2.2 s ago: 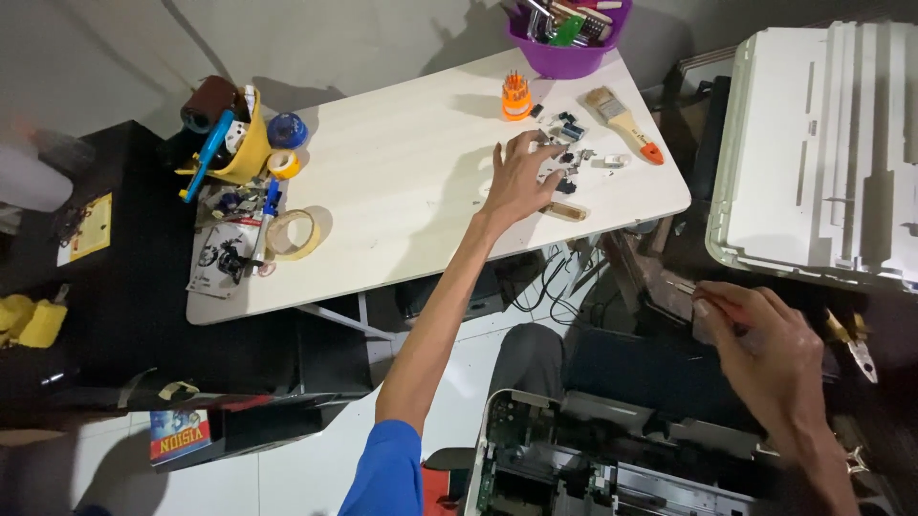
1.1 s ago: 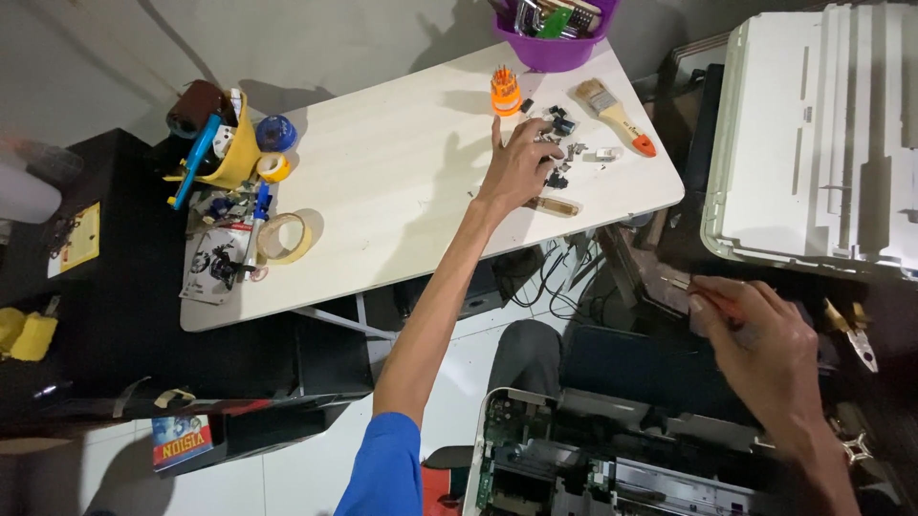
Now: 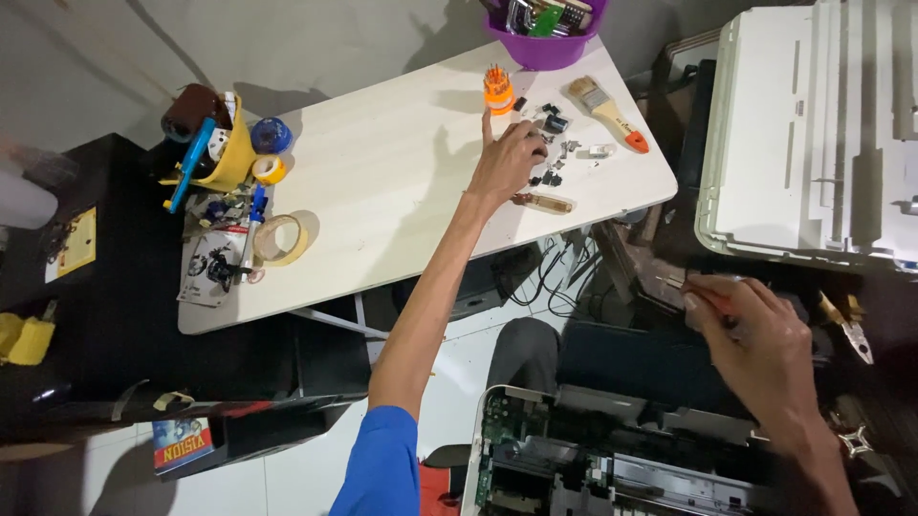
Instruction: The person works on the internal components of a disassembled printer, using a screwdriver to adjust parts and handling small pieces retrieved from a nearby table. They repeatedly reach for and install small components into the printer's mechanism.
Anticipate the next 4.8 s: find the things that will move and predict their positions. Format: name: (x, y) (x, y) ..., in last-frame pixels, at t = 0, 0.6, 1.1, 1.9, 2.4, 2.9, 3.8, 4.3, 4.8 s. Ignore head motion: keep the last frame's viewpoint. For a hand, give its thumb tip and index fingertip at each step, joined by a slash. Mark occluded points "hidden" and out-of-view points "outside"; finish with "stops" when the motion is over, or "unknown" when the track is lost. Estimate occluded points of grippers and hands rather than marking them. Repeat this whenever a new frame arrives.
red-handled screwdriver: (711, 298) (706, 294) (713, 294) (746, 341) (772, 459) outside outside outside outside
small metal screw: hidden (579, 187) (618, 213) (681, 307) (714, 427) outside outside outside outside
left hand: (541, 154)/(543, 156) (569, 191)/(574, 176) (603, 219)/(613, 194) (667, 308)/(676, 283) (707, 430)/(711, 401) outside outside outside outside
right hand: (693, 308)/(695, 285) (691, 305)/(693, 279) (695, 302)/(696, 280) (724, 341)/(733, 321) (748, 460)/(762, 443) outside outside outside outside

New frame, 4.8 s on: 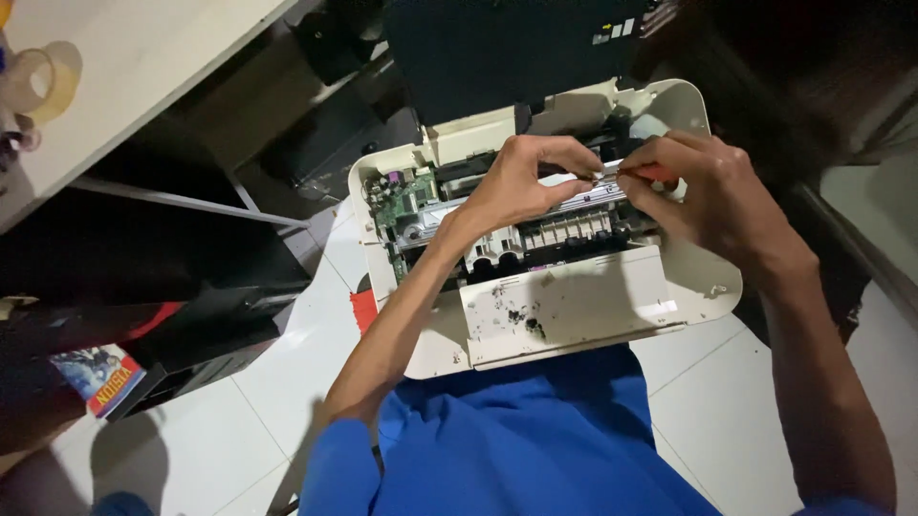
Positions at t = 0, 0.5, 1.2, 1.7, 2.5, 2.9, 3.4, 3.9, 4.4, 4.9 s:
left hand: (595, 187)/(604, 169) (618, 182)/(640, 161) (605, 161)/(613, 172) (602, 161)/(604, 176) (602, 166)/(597, 178) (605, 167)/(600, 176) (606, 169)/(597, 176) (601, 163)/(607, 173) (593, 130)/(611, 121) (565, 153)/(581, 142)
right hand: (629, 191)/(631, 171) (644, 191)/(648, 176) (619, 185)/(624, 176) (621, 185)/(624, 178) (624, 192)/(622, 180) (623, 196)/(627, 183) (621, 195)/(626, 185) (625, 196)/(617, 165) (620, 177)/(632, 174) (618, 176)/(621, 166)

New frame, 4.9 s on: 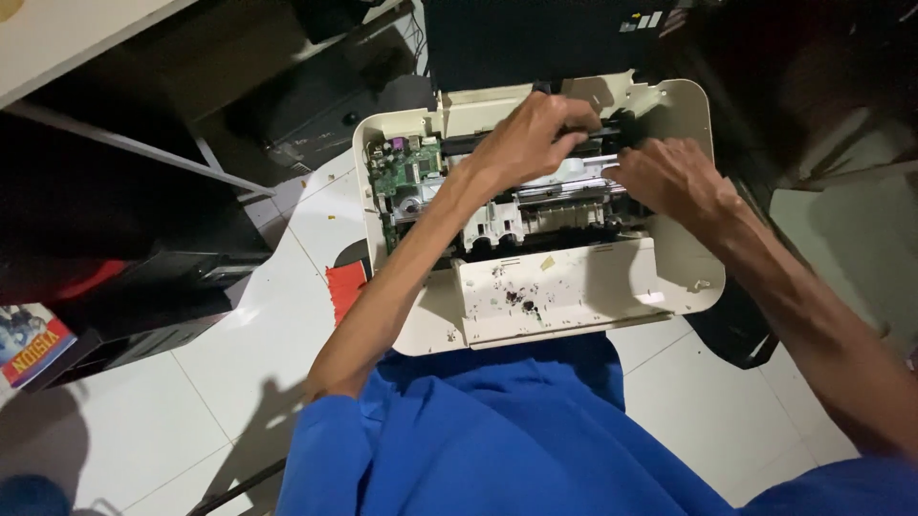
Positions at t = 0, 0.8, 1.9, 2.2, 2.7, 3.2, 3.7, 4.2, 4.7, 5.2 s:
left hand: (581, 139)/(598, 130) (511, 66)/(521, 42) (453, 132)/(420, 58) (449, 136)/(420, 62) (450, 136)/(423, 64) (450, 135)/(422, 64) (450, 135)/(422, 66) (448, 135)/(421, 67) (447, 138)/(422, 73) (439, 134)/(423, 71)
right hand: (620, 171)/(623, 161) (618, 177)/(632, 179) (630, 177)/(628, 178) (618, 178)/(619, 165) (607, 172)/(632, 183) (603, 174)/(642, 190) (598, 179)/(619, 160) (618, 174)/(619, 166) stops

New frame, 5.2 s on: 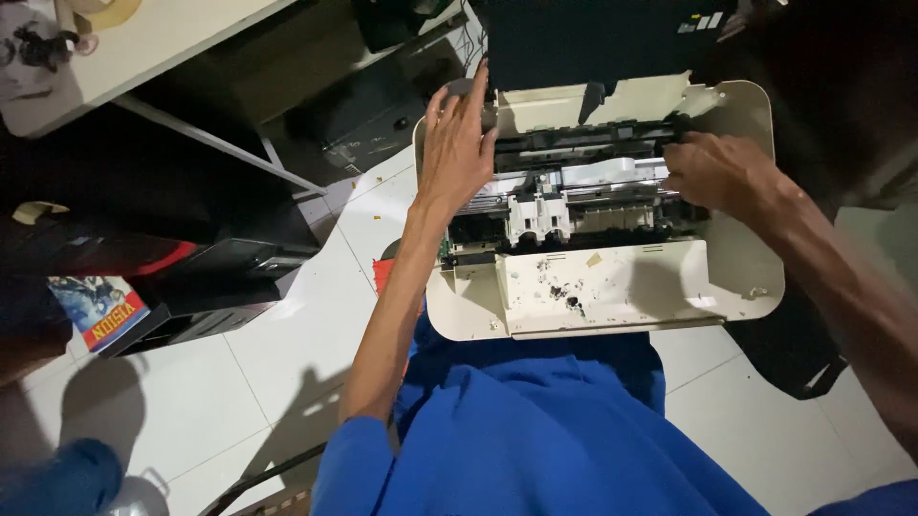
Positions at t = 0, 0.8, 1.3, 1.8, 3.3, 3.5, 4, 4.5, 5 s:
left hand: (495, 129)/(486, 67) (495, 131)/(484, 70) (497, 131)/(485, 68) (497, 131)/(484, 66) (454, 90)/(432, 34) (417, 106)/(396, 65) (418, 125)/(421, 105) (434, 141)/(427, 117) (434, 154)/(425, 126)
right hand: (669, 175)/(675, 173) (655, 184)/(680, 171) (660, 176)/(686, 188) (662, 174)/(681, 183) (654, 179)/(666, 199) (664, 183)/(677, 201) (668, 187)/(676, 202) (737, 136)/(735, 144) (756, 146)/(770, 147)

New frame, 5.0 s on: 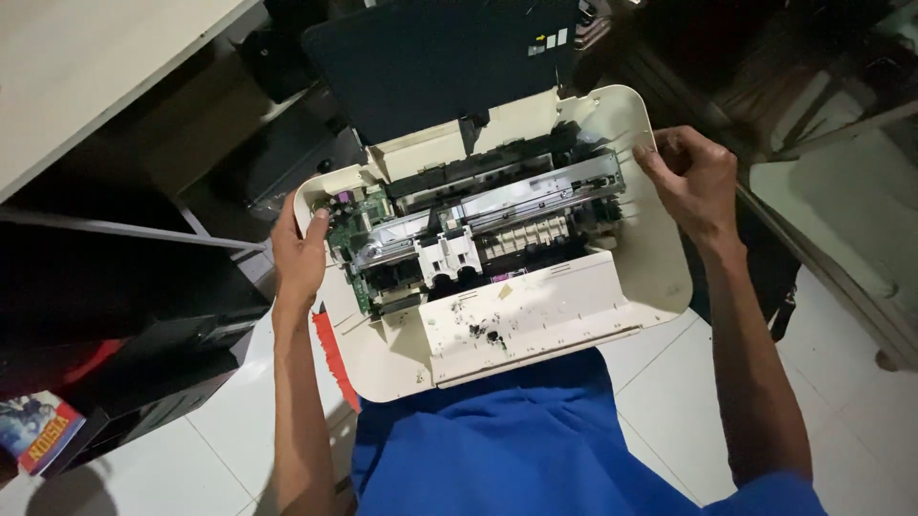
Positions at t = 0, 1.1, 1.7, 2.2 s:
white printer cartridge carriage: (448, 258) (448, 258) (452, 255) (519, 236)
left hand: (325, 214)/(311, 187) (346, 172)/(338, 149) (445, 280)/(432, 230) (507, 258)/(500, 222)
right hand: (634, 148)/(648, 145) (515, 206)/(513, 183) (632, 124)/(640, 116) (637, 151)/(646, 134)

